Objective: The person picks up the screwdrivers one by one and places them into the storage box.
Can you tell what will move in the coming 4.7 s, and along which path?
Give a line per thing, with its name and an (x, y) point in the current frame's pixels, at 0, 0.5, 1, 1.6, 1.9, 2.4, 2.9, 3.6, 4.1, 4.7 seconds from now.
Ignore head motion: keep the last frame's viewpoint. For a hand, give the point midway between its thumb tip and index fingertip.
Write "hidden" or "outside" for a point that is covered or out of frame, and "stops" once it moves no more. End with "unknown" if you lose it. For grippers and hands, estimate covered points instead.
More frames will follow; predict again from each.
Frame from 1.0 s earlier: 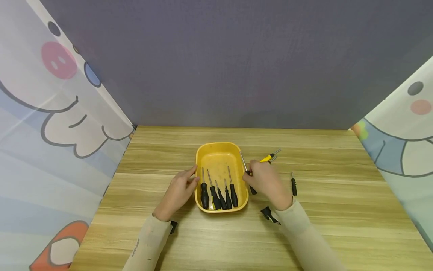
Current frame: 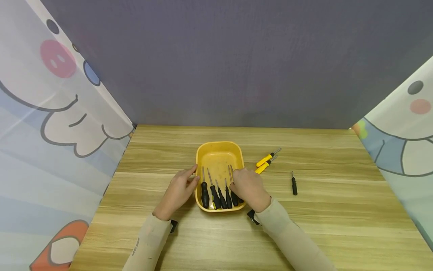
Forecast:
short black screwdriver: (294, 184) (294, 184) (294, 184) (294, 184) (294, 184) (294, 184) (295, 184) (290, 183) (272, 178) (239, 179)
right hand: (236, 189) (237, 184) (246, 176) (274, 176) (289, 180) (300, 186) (299, 188) (294, 188) (275, 181) (241, 184)

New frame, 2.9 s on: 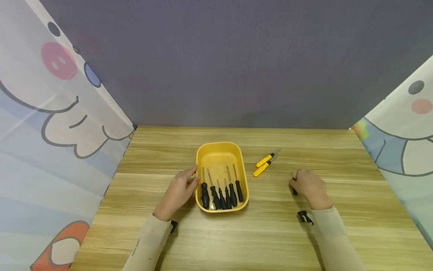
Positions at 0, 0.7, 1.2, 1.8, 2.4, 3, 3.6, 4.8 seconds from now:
short black screwdriver: (294, 184) (290, 183) (272, 178) (239, 180) (236, 185) (234, 189) stops
right hand: (299, 188) (293, 189) (275, 181) (241, 184) (235, 191) (240, 179) (262, 168) (270, 175)

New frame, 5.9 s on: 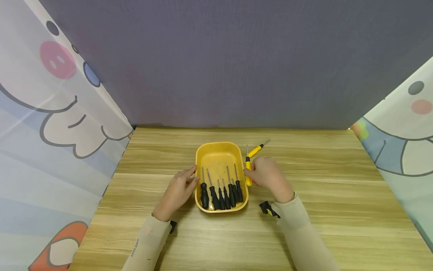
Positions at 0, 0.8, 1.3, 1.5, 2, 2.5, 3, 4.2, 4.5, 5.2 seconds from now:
yellow-handled screwdriver: (248, 167) (225, 180) (218, 186) stops
yellow-handled screwdriver: (257, 149) (257, 149) (257, 149) (257, 149) (257, 149) (257, 149) (257, 149) (256, 150) (255, 150) (240, 155)
right hand: (250, 178) (226, 190) (218, 195) (217, 196) (220, 192) (238, 179) (256, 167) (258, 159) (258, 159) (249, 172)

